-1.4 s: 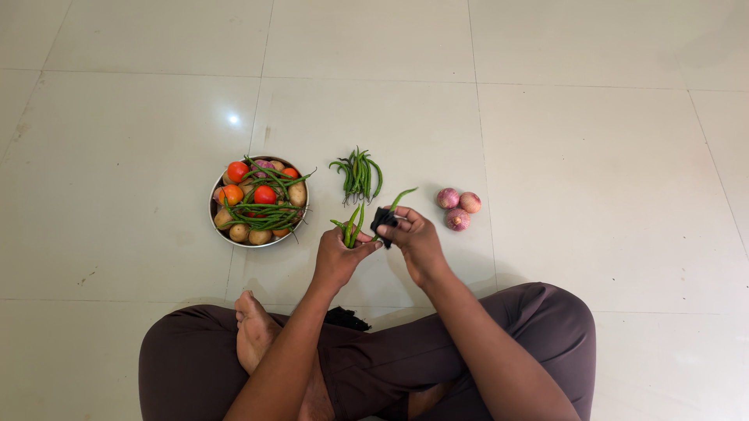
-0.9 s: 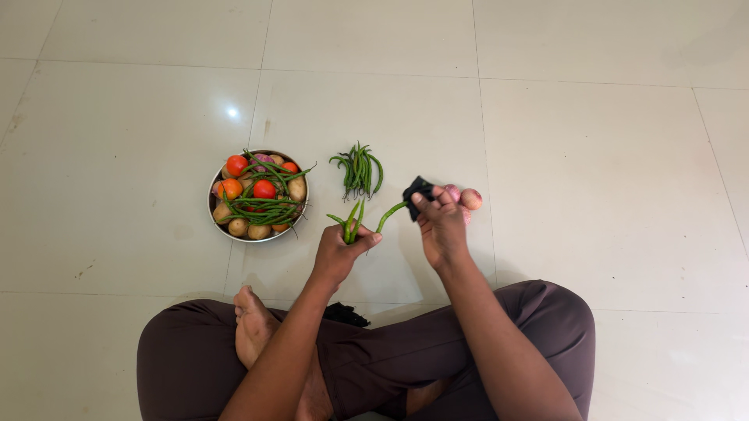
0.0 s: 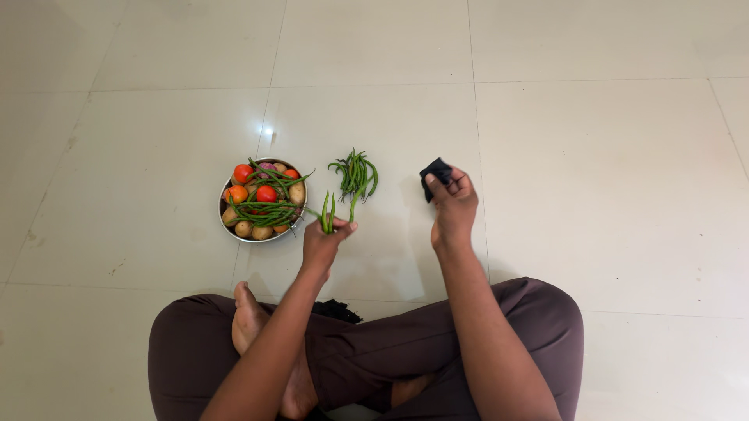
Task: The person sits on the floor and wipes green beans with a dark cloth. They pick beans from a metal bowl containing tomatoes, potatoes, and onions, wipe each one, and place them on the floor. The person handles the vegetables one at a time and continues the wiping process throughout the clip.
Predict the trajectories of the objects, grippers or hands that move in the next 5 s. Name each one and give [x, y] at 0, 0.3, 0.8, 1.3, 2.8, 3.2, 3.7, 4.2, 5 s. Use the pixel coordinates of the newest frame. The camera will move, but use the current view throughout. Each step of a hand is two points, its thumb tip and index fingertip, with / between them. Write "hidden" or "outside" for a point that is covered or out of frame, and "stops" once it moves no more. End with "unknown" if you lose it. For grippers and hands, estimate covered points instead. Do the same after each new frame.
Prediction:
dark cloth: [434, 177] [436, 175] [415, 176] [370, 210] [379, 203] [376, 203] [348, 215] [385, 196] [388, 196]
curved green bean: [353, 201] [367, 174] hidden hidden hidden hidden hidden hidden hidden
long green bean: hidden hidden hidden [334, 213] [369, 211] [358, 199] [363, 195] [372, 208] [375, 208]
small bunch of green beans: [326, 216] [349, 179] [321, 216] [324, 218] [323, 221] [320, 221] [318, 220] [324, 224] [326, 225]
left hand: [356, 225]/[347, 227] [367, 191]/[359, 198] [339, 219]/[336, 221] [336, 226]/[340, 217] [345, 223]/[345, 227] [343, 224]/[347, 226] [345, 227]/[342, 226] [352, 232]/[347, 234] [349, 232]/[349, 236]
right hand: [429, 178]/[441, 169] [429, 176]/[438, 168] [415, 179]/[421, 164] [373, 210]/[374, 193] [374, 203]/[381, 186] [378, 198]/[378, 185] [355, 222]/[351, 206] [388, 196]/[391, 182] [390, 193]/[394, 184]

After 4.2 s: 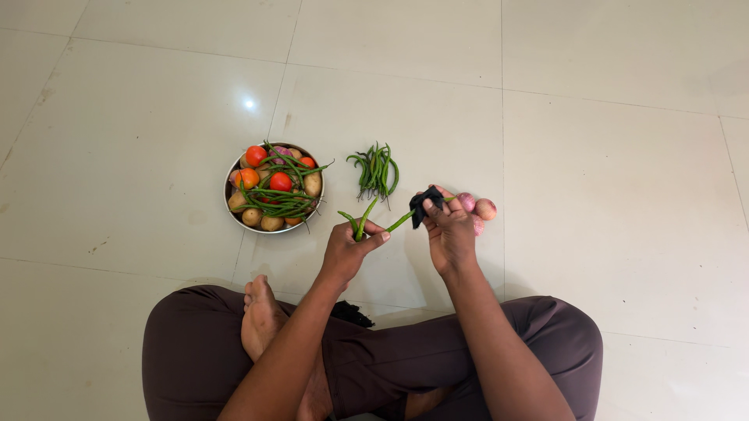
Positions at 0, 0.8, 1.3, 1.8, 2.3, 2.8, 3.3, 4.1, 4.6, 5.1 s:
dark cloth: [425, 203] [430, 204] [386, 221] [422, 203] [390, 221] [436, 196] [443, 193] [437, 199] [396, 220] [479, 195]
long green bean: [411, 214] [415, 215] [402, 207] [408, 215] [403, 209] [411, 212] [398, 195] [415, 216] [404, 208] [401, 207]
left hand: [388, 237]/[381, 238] [385, 237]/[383, 240] [381, 234]/[377, 234] [387, 242]/[378, 239] [381, 238]/[370, 237] [387, 240]/[378, 238] [372, 222]/[373, 232] [387, 240]/[382, 244] stops
right hand: [429, 203]/[432, 189] [434, 201]/[438, 192] [387, 229]/[394, 222] [428, 202]/[429, 189] [386, 228]/[390, 209] [439, 196]/[443, 185] [446, 195]/[453, 188] [438, 198]/[446, 185] [396, 221]/[401, 207] [483, 192]/[489, 187]

